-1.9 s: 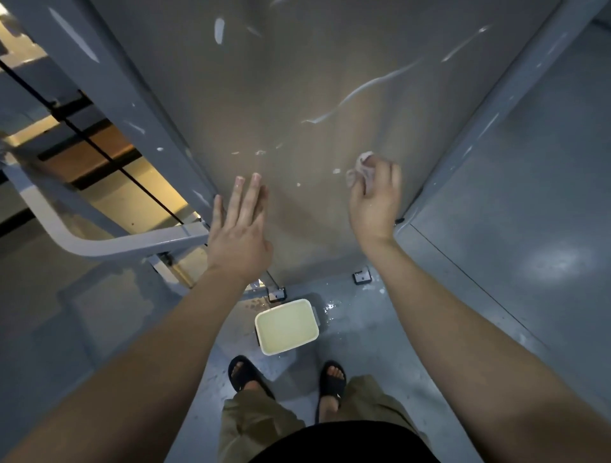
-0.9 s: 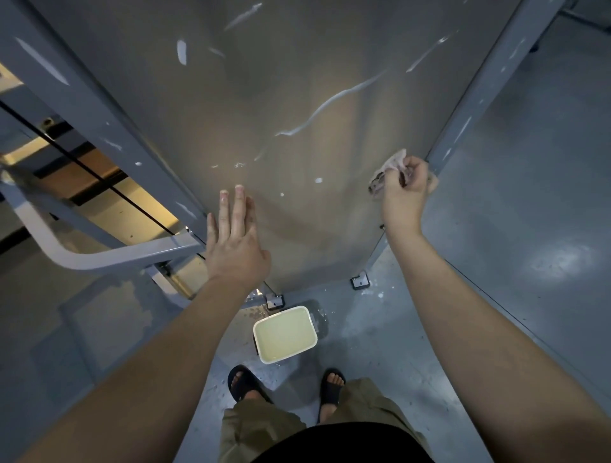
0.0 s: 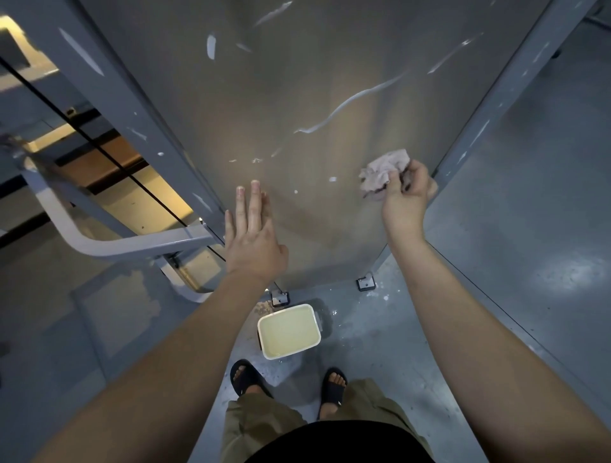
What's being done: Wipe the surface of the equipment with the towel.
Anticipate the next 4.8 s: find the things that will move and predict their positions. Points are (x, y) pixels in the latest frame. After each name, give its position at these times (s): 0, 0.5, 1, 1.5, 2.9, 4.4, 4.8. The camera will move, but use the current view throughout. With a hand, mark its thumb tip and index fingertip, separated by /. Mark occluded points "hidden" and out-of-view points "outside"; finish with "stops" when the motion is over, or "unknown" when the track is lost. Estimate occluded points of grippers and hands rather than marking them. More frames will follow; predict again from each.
small white towel: (386, 172) (395, 173) (374, 173) (342, 169) (350, 164) (296, 196) (295, 200)
left hand: (274, 246)/(259, 194) (289, 219)/(263, 210) (268, 188)/(271, 209) (270, 188)/(267, 202) stops
right hand: (394, 178)/(399, 168) (397, 178)/(408, 172) (379, 177)/(377, 177) (344, 184)/(341, 181) (350, 182)/(341, 174) (305, 207)/(292, 201) (301, 205)/(296, 208)

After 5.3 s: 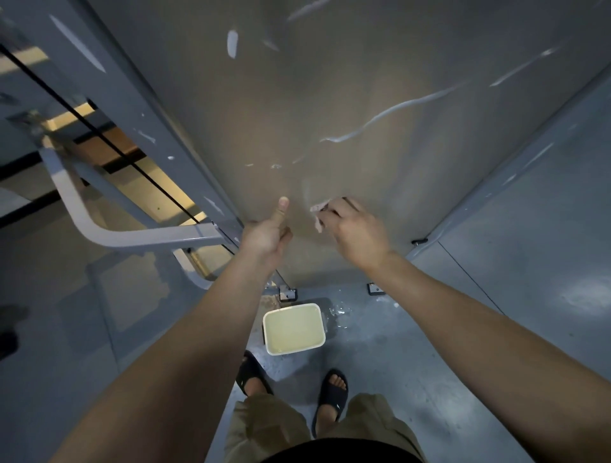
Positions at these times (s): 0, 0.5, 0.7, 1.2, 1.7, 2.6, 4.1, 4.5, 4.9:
small white towel: (320, 212) (308, 192) (293, 212) (266, 206) (249, 175) (242, 197) (285, 189) (282, 186) (285, 240)
left hand: (287, 200)/(284, 206) (253, 229)/(257, 227) (226, 239)/(233, 239) (188, 212)/(176, 188) (182, 214)/(181, 191) (172, 212)/(158, 207) (216, 172)/(171, 169) (218, 173)/(172, 167) (241, 235)/(239, 224)
right hand: (333, 224)/(319, 218) (318, 204)/(305, 201) (316, 230)/(295, 221) (281, 220)/(271, 208) (264, 192)/(256, 180) (253, 208)/(243, 203) (299, 197)/(288, 194) (293, 192)/(287, 195) (302, 227)/(296, 224)

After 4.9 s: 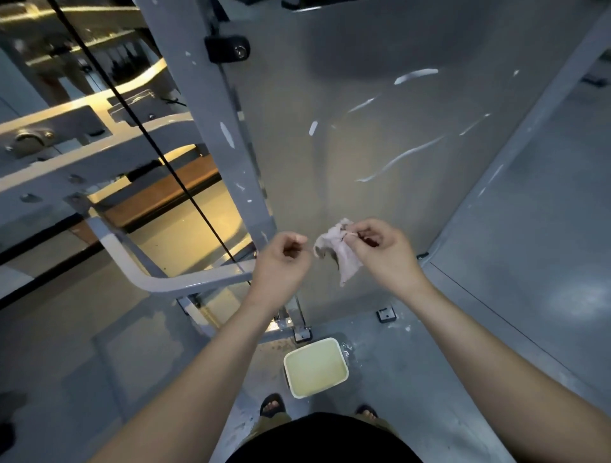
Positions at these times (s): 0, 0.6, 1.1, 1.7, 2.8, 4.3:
small white towel: (339, 248) (358, 267) (350, 270) (368, 281) (380, 273) (390, 249)
left hand: (308, 248)/(305, 240) (365, 243)/(354, 260) (320, 226)/(327, 251) (352, 275)/(340, 281) (348, 262)/(361, 252) (357, 228)/(345, 233)
right hand: (350, 238)/(347, 235) (369, 256)/(365, 262) (358, 293)/(360, 250) (397, 231)/(384, 242) (413, 234)/(419, 248) (405, 225)/(383, 229)

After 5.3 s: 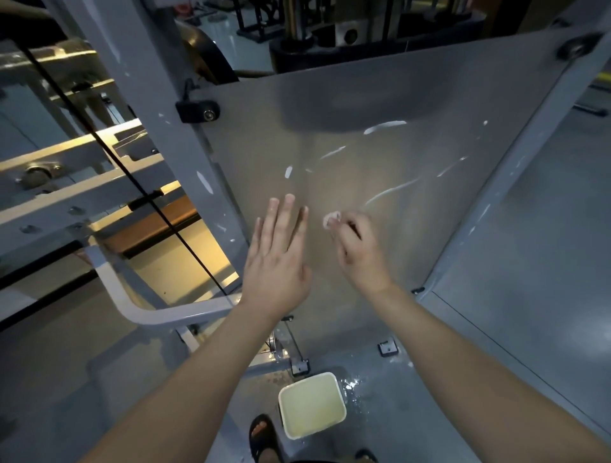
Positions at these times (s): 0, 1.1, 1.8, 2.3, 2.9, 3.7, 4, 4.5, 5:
small white towel: (332, 221) (340, 235) (357, 218) (334, 223) (366, 215) (290, 173) (298, 179) (301, 179) (308, 159)
left hand: (294, 264)/(298, 208) (301, 139)/(268, 55) (268, 104)/(272, 53) (265, 97)/(274, 48) (284, 91)/(259, 75) (272, 73)/(255, 79) (270, 72)/(255, 80) (269, 71)/(257, 78) (272, 73)/(257, 83)
right hand: (336, 224)/(332, 221) (332, 243)/(330, 232) (349, 222)/(363, 217) (345, 217)/(346, 225) (381, 209)/(385, 208) (296, 183)/(292, 178) (302, 184)/(300, 182) (304, 189)/(301, 180) (316, 164)/(310, 161)

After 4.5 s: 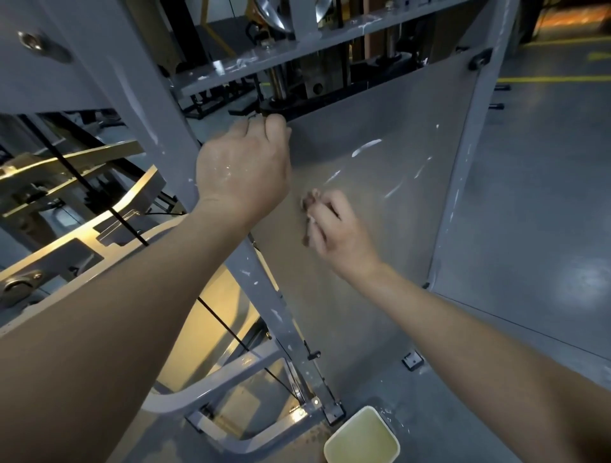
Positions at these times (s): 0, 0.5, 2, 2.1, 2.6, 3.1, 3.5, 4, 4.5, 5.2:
small white towel: (310, 205) (314, 186) (348, 241) (338, 253) (327, 197) (305, 223) (297, 213) (314, 155) (340, 153) (339, 190)
left hand: (273, 124)/(260, 133) (275, 125)/(261, 136) (275, 129)/(262, 140) (273, 128)/(261, 138) (275, 125)/(261, 140) (270, 126)/(260, 136) (272, 124)/(261, 136) (271, 127)/(260, 138) (273, 126)/(263, 140) (347, 109)/(334, 68)
right hand: (317, 212)/(310, 207) (323, 188)/(316, 188) (353, 224)/(342, 223) (347, 226)/(335, 232) (340, 194)/(341, 186) (324, 223)/(308, 221) (313, 213)/(299, 217) (311, 158)/(310, 158) (346, 160)/(340, 151) (344, 194)/(336, 183)

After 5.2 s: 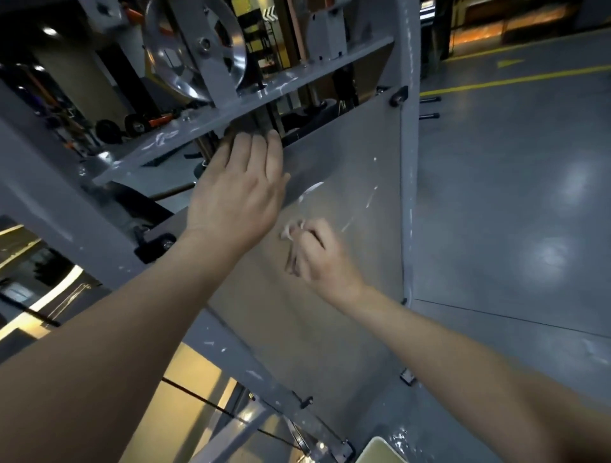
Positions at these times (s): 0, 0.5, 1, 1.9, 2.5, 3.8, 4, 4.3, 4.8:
small white towel: (292, 239) (306, 193) (308, 193) (324, 188) (314, 174) (292, 215) (303, 256) (303, 270) (330, 244)
left hand: (281, 165)/(261, 127) (280, 165)/(262, 130) (280, 164)/(262, 130) (279, 165)/(261, 133) (278, 166)/(260, 133) (279, 168)/(264, 132) (285, 169)/(273, 125) (311, 187)/(318, 138) (310, 186)/(319, 136)
right hand: (298, 242)/(289, 232) (316, 190)/(309, 195) (312, 198)/(304, 191) (329, 186)/(320, 185) (320, 185)/(313, 173) (301, 220)/(295, 207) (308, 266)/(298, 251) (303, 271)/(297, 267) (329, 240)/(326, 237)

